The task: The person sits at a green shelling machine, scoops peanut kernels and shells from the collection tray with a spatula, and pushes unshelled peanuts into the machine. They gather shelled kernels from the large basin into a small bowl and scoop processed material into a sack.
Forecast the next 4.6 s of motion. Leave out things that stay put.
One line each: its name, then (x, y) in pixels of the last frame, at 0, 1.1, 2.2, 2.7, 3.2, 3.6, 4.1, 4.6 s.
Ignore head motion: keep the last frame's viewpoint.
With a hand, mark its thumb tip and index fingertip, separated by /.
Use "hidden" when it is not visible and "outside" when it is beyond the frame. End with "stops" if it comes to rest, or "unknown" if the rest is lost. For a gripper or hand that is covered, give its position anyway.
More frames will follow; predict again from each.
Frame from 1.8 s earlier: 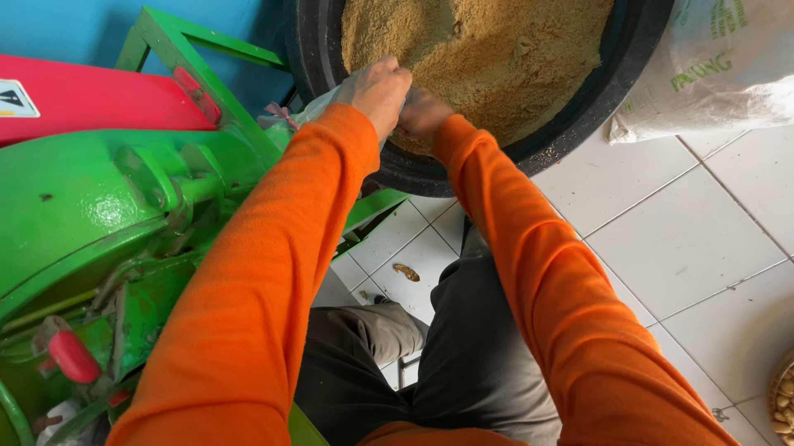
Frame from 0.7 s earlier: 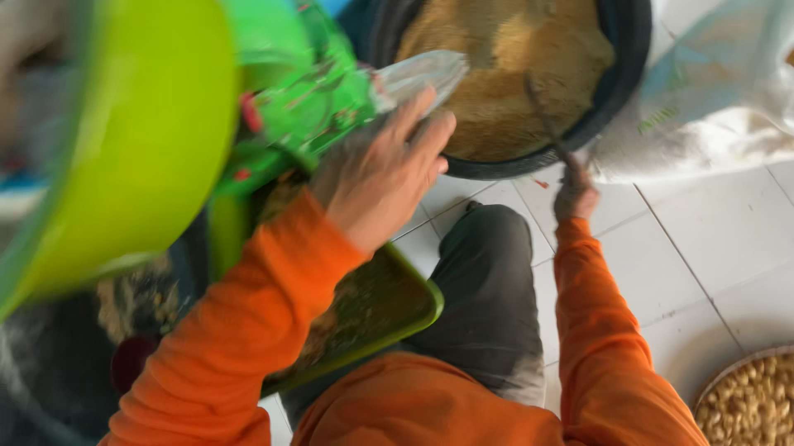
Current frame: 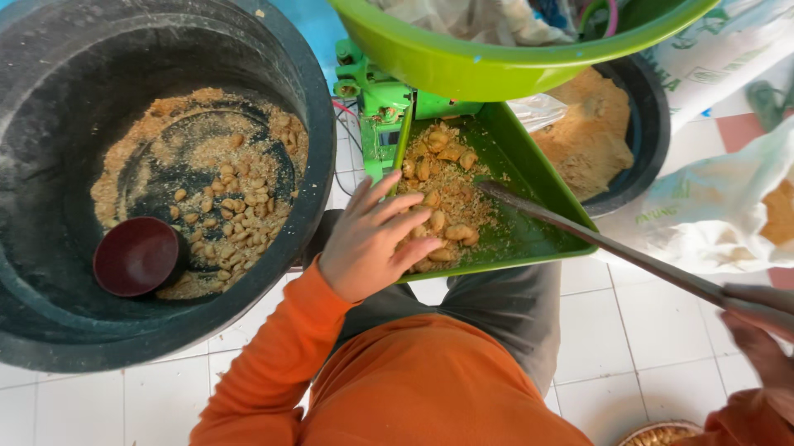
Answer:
wooden spatula: (620, 251) (500, 184) (519, 189) (498, 210) (510, 211) (509, 183) (571, 261) (482, 189)
left hand: (431, 247)/(425, 217) (452, 250)/(443, 217) (449, 254)/(443, 214) (450, 254)/(443, 211) (450, 251)/(435, 213) (449, 251)/(437, 216) (429, 183)/(423, 171) (422, 192)/(418, 187)
right hand: (716, 314)/(719, 302) (515, 222)/(513, 201) (553, 236)/(556, 216) (525, 263)/(530, 243) (544, 268)/(547, 243) (530, 228)/(534, 208) (612, 315)/(607, 276) (496, 232)/(496, 209)

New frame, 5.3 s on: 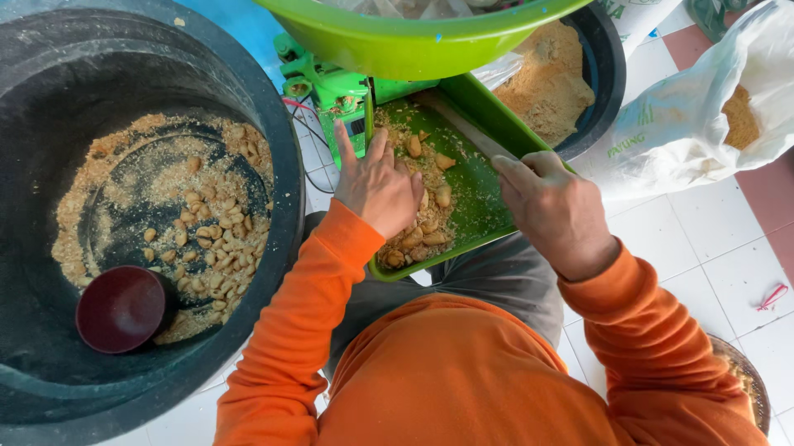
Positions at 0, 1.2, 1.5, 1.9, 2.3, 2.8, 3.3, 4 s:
wooden spatula: (486, 147) (496, 154) (480, 195) (490, 153) (487, 159) (573, 179) (517, 205) (571, 177)
left hand: (420, 174)/(391, 167) (423, 199)/(400, 200) (423, 201)/(403, 186) (424, 200)/(407, 183) (424, 198)/(414, 178) (429, 205)/(406, 192) (425, 202)/(400, 193) (429, 212)/(413, 199)
right hand: (497, 174)/(498, 154) (538, 201)/(533, 180) (537, 249)/(519, 222) (531, 199)/(524, 177) (525, 208)/(521, 185) (643, 232)/(634, 199) (555, 250)/(548, 216) (644, 233)/(633, 201)

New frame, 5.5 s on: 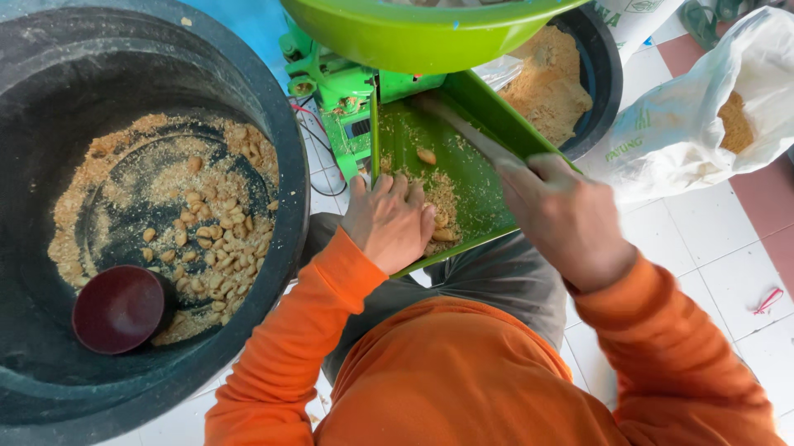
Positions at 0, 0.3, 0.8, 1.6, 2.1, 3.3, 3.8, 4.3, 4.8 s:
wooden spatula: (486, 146) (547, 156) (557, 243) (470, 178) (527, 181) (469, 155) (485, 145) (552, 219) (474, 189)
left hand: (428, 210)/(410, 199) (419, 248)/(424, 213) (398, 154)/(408, 144) (391, 134)/(389, 99) (392, 149)/(395, 118) (390, 183)/(384, 194) (414, 180)/(406, 174) (409, 154)/(401, 151) (408, 240)/(397, 231)
right hand: (507, 181)/(501, 163) (613, 206)/(604, 183) (642, 303)/(628, 267) (495, 231)/(486, 199) (579, 242)/(574, 216) (484, 190)/(482, 171) (498, 172)/(497, 157) (649, 272)/(637, 239) (516, 237)/(513, 213)

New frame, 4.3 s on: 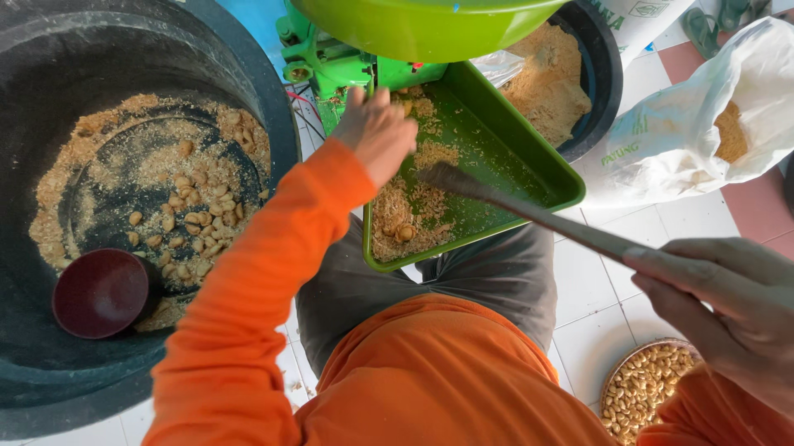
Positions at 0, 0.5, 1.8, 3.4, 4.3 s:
wooden spatula: (546, 219) (469, 185) (464, 184) (481, 139) (570, 201)
left hand: (406, 147)/(397, 144) (400, 235)/(390, 225) (380, 217)/(376, 227) (421, 164)/(415, 177) (421, 190)/(419, 187)
right hand: (640, 276)/(630, 243) (509, 236)/(507, 211) (495, 230)/(497, 210) (521, 184)/(523, 172) (637, 257)/(634, 225)

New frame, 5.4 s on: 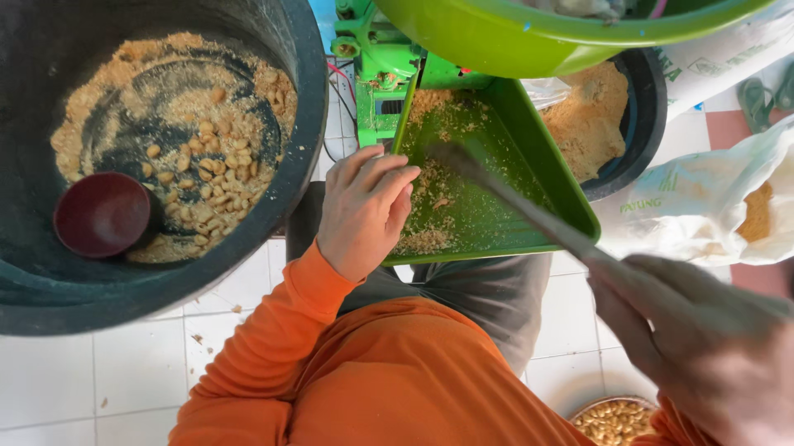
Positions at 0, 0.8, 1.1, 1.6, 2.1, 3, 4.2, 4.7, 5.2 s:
wooden spatula: (546, 223) (554, 193) (602, 171) (549, 181) (586, 141) (409, 104) stops
small maroon and black bowl: (105, 216) (105, 216) (105, 216) (105, 216) (105, 216) (102, 220) (120, 42) (132, 228) (105, 197)
left hand: (406, 190)/(416, 170) (413, 199)/(418, 182) (405, 193)/(405, 172) (266, 195)/(242, 163) (141, 208)/(104, 183) (149, 206)/(149, 163) (47, 229)/outside (25, 228)/outside (16, 225)/outside
right hand: (572, 275)/(570, 239) (621, 253)/(615, 224) (667, 244)/(686, 216) (624, 252)/(630, 237) (639, 238)/(656, 217) (357, 244)/(323, 208) (131, 59)/outside (189, 250)/(144, 272) (161, 207)/(112, 237)

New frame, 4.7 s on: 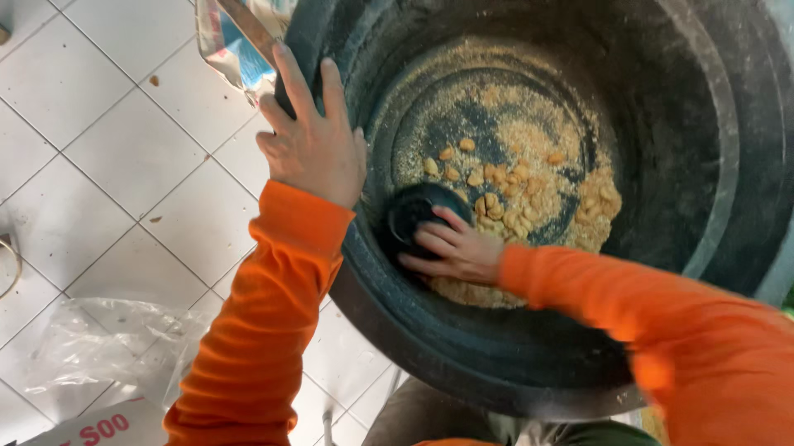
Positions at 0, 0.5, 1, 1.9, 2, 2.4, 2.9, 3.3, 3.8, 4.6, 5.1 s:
small maroon and black bowl: (426, 223) (434, 177) (603, 159) (511, 286) (515, 283) (513, 271) (569, 249) (673, 314) outside outside outside
left hand: (352, 134)/(321, 59) (348, 122)/(318, 58) (330, 115)/(322, 107) (320, 109)/(317, 98) (318, 103)/(314, 97) (328, 109)/(323, 76) (335, 98)/(314, 31) (465, 154)/(452, 91) outside outside outside
right hand: (424, 265)/(389, 259) (434, 203)/(395, 204) (590, 179)/(594, 122) (538, 306)/(484, 281) (536, 306)/(489, 268) (517, 246)/(479, 220) (591, 228)/(549, 185) (765, 328)/(704, 281) outside outside outside

